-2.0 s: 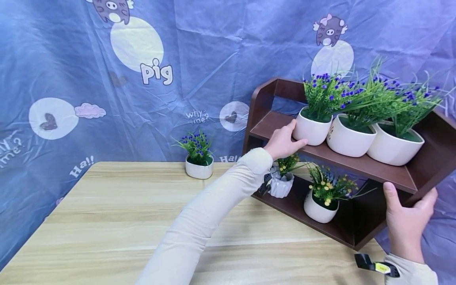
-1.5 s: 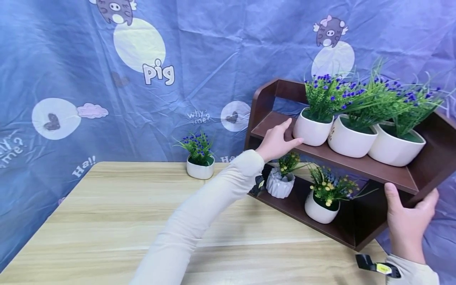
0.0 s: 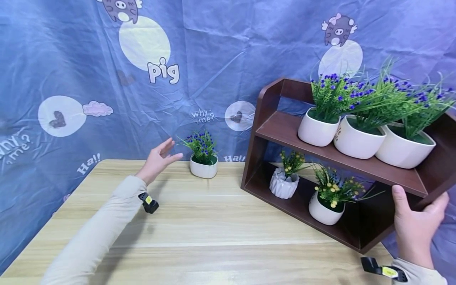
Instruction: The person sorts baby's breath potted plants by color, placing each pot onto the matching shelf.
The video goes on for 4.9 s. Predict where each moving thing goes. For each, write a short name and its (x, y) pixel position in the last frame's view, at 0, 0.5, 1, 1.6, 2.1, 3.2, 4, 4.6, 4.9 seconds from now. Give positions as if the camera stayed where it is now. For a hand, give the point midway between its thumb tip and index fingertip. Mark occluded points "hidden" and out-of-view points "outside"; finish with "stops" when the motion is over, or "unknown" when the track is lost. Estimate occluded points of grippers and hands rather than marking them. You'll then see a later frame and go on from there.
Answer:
white pot of purple baby's breath: (204, 159) (204, 159) (204, 159) (204, 160) (209, 162) (209, 163) (210, 166) stops
left hand: (179, 146) (182, 161) (194, 164) (200, 166) (202, 170) (203, 167) (206, 169) (207, 170) (208, 172)

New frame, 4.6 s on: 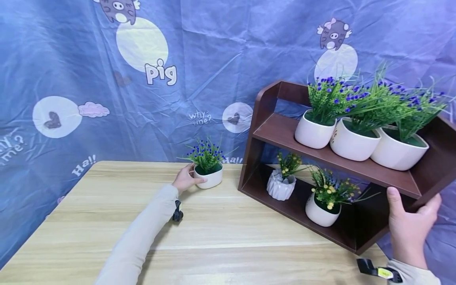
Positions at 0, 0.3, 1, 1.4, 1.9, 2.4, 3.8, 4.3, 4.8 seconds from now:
white pot of purple baby's breath: (207, 168) (207, 168) (210, 159) (213, 152) (228, 136) (248, 121) (274, 119) (277, 116) (278, 116)
left hand: (205, 172) (205, 174) (207, 164) (210, 160) (226, 146) (247, 132) (274, 125) (274, 124) (273, 134)

